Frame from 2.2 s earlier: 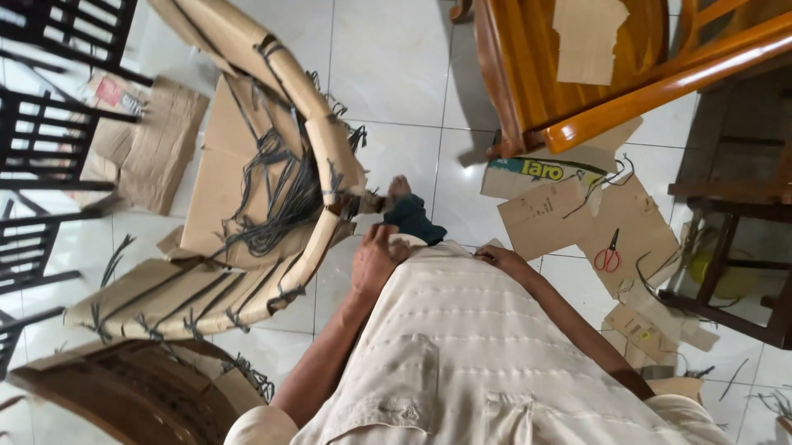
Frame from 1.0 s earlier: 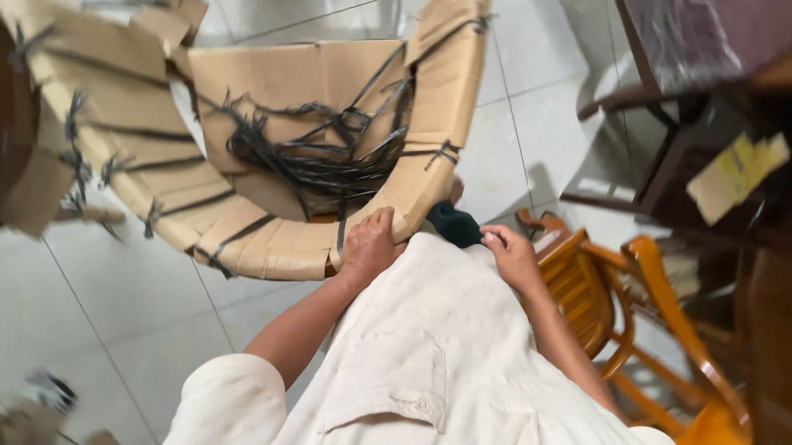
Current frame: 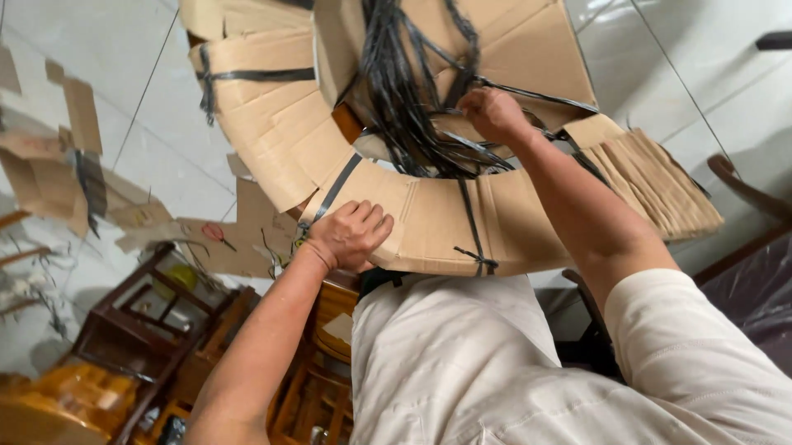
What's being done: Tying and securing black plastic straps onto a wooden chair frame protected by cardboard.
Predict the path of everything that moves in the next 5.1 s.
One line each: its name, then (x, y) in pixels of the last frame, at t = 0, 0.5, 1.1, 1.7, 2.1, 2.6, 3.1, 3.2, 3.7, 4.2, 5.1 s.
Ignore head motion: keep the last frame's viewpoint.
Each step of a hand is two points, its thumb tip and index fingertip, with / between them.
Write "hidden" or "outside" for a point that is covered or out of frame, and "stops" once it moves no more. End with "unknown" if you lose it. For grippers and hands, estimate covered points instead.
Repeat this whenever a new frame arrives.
black plastic strap: hidden hidden hidden (436, 210) (480, 291) (438, 301) (510, 310) (515, 312) (542, 312) (535, 311) (534, 331)
left hand: (374, 252)/(388, 219) (371, 238)/(381, 212) (371, 238)/(377, 209) (367, 251)/(381, 219) (374, 287)/(386, 228) (380, 188)/(397, 211) (362, 144)/(380, 164) (366, 151)/(386, 170) (369, 147)/(386, 154) (329, 156)/(356, 162) (551, 317)/(547, 317)
right hand: (465, 109)/(458, 105) (401, 85)/(398, 79) (363, 74)/(356, 66) (432, 161)/(422, 147) (506, 315)/(505, 290) (491, 367)/(476, 360) (628, 402)/(610, 405) (649, 403)/(625, 412) (708, 425)/(679, 428) (689, 428)/(669, 426) (545, 352)/(531, 336)

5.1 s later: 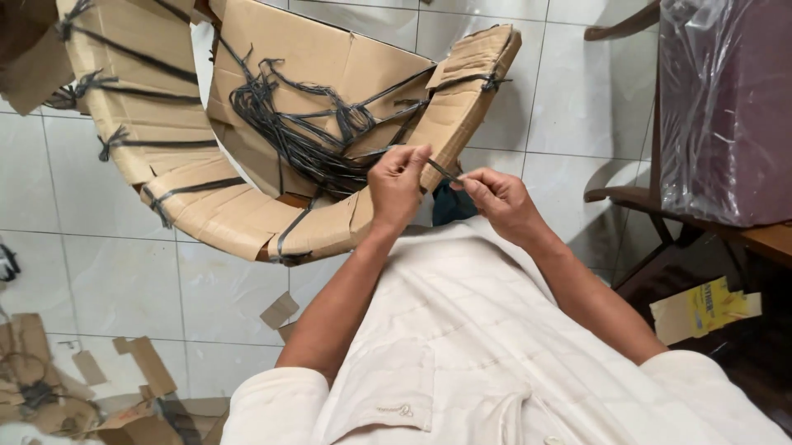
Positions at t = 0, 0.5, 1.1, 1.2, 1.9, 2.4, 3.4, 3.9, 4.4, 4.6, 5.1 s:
black plastic strap: (442, 171) (506, 166) (424, 113) (427, 110) (464, 140) (503, 136) (493, 121) (488, 137) (471, 125) (474, 120) (488, 122)
left hand: (428, 145)/(431, 150) (422, 125)/(417, 129) (425, 109)/(425, 124) (428, 102)/(431, 127) (403, 108)/(413, 112) (465, 103)/(459, 120) (499, 124)/(481, 140) (483, 124)/(465, 137) (471, 122)/(452, 138) (483, 118)/(461, 134) (493, 122)/(486, 134)
right hand: (471, 181)/(457, 183) (562, 136)/(554, 140) (475, 145)/(474, 152) (467, 143)/(467, 150) (473, 141)/(470, 153) (530, 165)/(523, 176) (507, 122)/(498, 124) (525, 138)/(513, 139) (476, 139)/(488, 109) (471, 135)/(486, 116) (502, 121)/(500, 137)

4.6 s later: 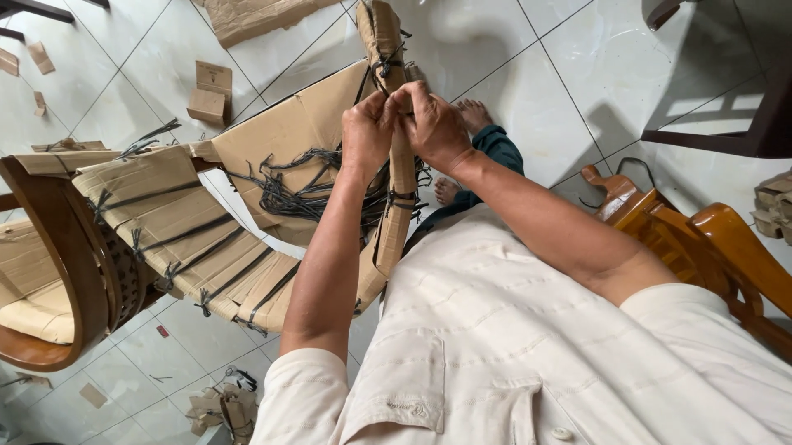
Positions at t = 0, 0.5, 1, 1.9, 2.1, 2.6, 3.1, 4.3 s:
black plastic strap: (394, 104) (401, 99) (404, 107) (397, 108) (397, 110) (396, 114) (418, 113) (395, 97)
left hand: (398, 95)/(394, 123) (403, 97)/(409, 109) (403, 97)/(397, 119) (390, 75)/(383, 80) (389, 93)/(391, 70) (396, 119)/(394, 126) (402, 104)/(407, 108) (399, 98)/(387, 94)
right hand: (402, 117)/(398, 94) (413, 87)/(425, 100) (406, 114)/(397, 83) (401, 112)/(399, 114) (395, 110)/(404, 122) (399, 108)/(401, 119) (482, 116)/(486, 120) (406, 103)/(409, 111)

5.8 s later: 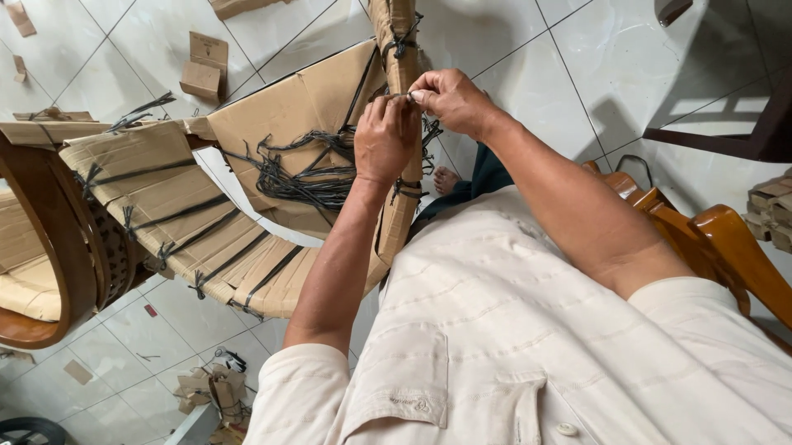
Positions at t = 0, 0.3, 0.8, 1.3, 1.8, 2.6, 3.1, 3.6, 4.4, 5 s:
black plastic strap: hidden hidden hidden hidden (386, 157) (298, 136) (338, 151) (359, 152) (513, 161) (478, 141)
left hand: (414, 107)/(407, 101) (413, 104)/(406, 101) (376, 127)/(371, 119) (362, 230)/(366, 234) (375, 180)/(372, 174) (284, 164)/(292, 172) (283, 170)/(286, 179) (365, 155)/(369, 166) (462, 182)/(463, 190) (389, 133)/(397, 145)
right hand: (411, 95)/(408, 101) (413, 94)/(412, 100) (433, 72)/(443, 55) (367, 113)/(354, 84) (371, 112)/(360, 89) (373, 126)/(342, 90) (352, 118)/(376, 137) (367, 162)/(364, 156) (534, 132)/(536, 91) (586, 143)/(577, 144)

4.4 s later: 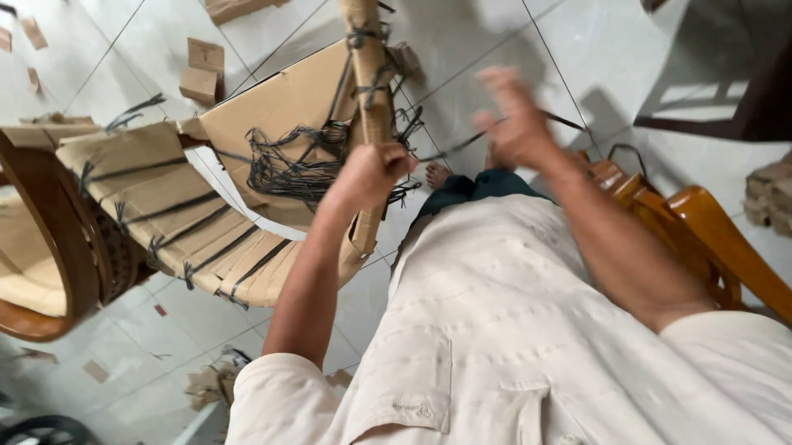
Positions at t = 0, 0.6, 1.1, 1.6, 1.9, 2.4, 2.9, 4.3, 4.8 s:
black plastic strap: (460, 145) (434, 128) (418, 118) (393, 119) (397, 121) (411, 116) (402, 123) (370, 120) (367, 131)
left hand: (409, 166)/(412, 174) (344, 122)/(353, 134) (353, 149)/(358, 153) (372, 119)/(378, 121) (357, 128)/(363, 130) (336, 118)/(347, 124) (379, 125)/(381, 125) (371, 119)/(376, 136) (363, 108)/(368, 129)
right hand: (482, 117)/(481, 76) (544, 128)/(536, 129) (412, 120)/(408, 124) (390, 122)/(384, 126) (395, 121)/(392, 128) (456, 120)/(454, 134) (430, 131)/(431, 135) (380, 135)/(361, 103) (373, 135)/(368, 128)

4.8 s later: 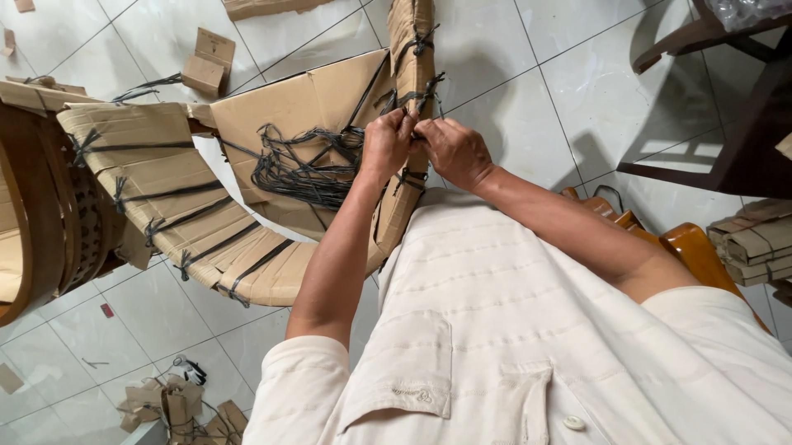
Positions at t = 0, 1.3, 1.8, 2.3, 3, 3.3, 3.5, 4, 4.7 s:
black plastic strap: (413, 133) (417, 138) (445, 133) (418, 119) (417, 124) (421, 129) (420, 130) (417, 129) (414, 126)
left hand: (412, 111)/(411, 133) (404, 147)/(403, 145) (426, 124)/(430, 133) (425, 129)/(428, 136) (422, 126)/(424, 135) (414, 123)/(418, 128) (412, 123)/(417, 129) (416, 126)/(419, 132) (408, 124)/(400, 109)
right hand: (421, 138)/(419, 130) (441, 133)/(442, 137) (497, 124)/(494, 134) (439, 89)/(424, 89) (428, 129)/(420, 131) (428, 130)/(425, 133) (428, 129)/(424, 132) (427, 112)/(422, 131) (419, 131)/(421, 132)

